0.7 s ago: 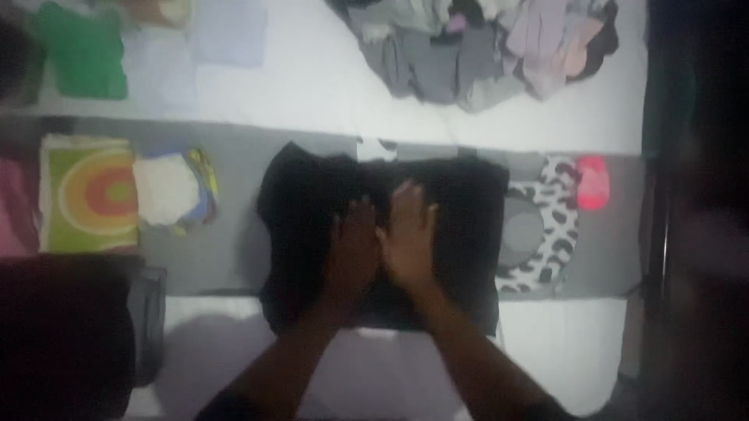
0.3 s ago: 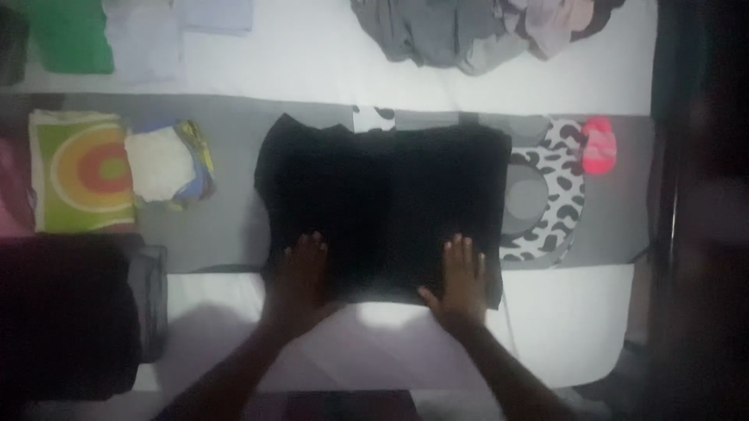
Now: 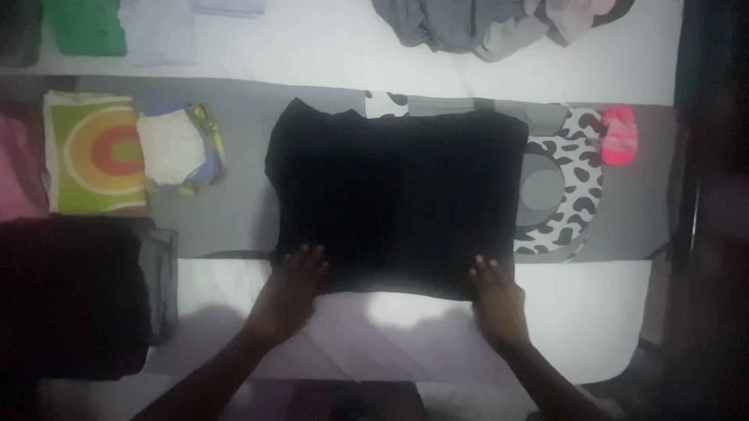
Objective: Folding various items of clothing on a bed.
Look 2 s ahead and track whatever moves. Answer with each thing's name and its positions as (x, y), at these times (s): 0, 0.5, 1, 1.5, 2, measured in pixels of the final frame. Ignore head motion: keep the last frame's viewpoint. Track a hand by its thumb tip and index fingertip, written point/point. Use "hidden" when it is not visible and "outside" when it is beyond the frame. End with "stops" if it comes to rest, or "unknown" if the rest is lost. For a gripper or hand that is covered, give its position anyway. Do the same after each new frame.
black shirt: (396, 201) (394, 177) (392, 179) (394, 181) (401, 182)
left hand: (314, 296)/(325, 262) (287, 210)/(291, 209) (275, 195)/(272, 190) (345, 210)/(325, 164) (307, 131)/(279, 97)
right hand: (476, 298)/(476, 262) (504, 225)/(502, 214) (506, 209)/(520, 205) (420, 214)/(455, 171) (511, 143)/(537, 109)

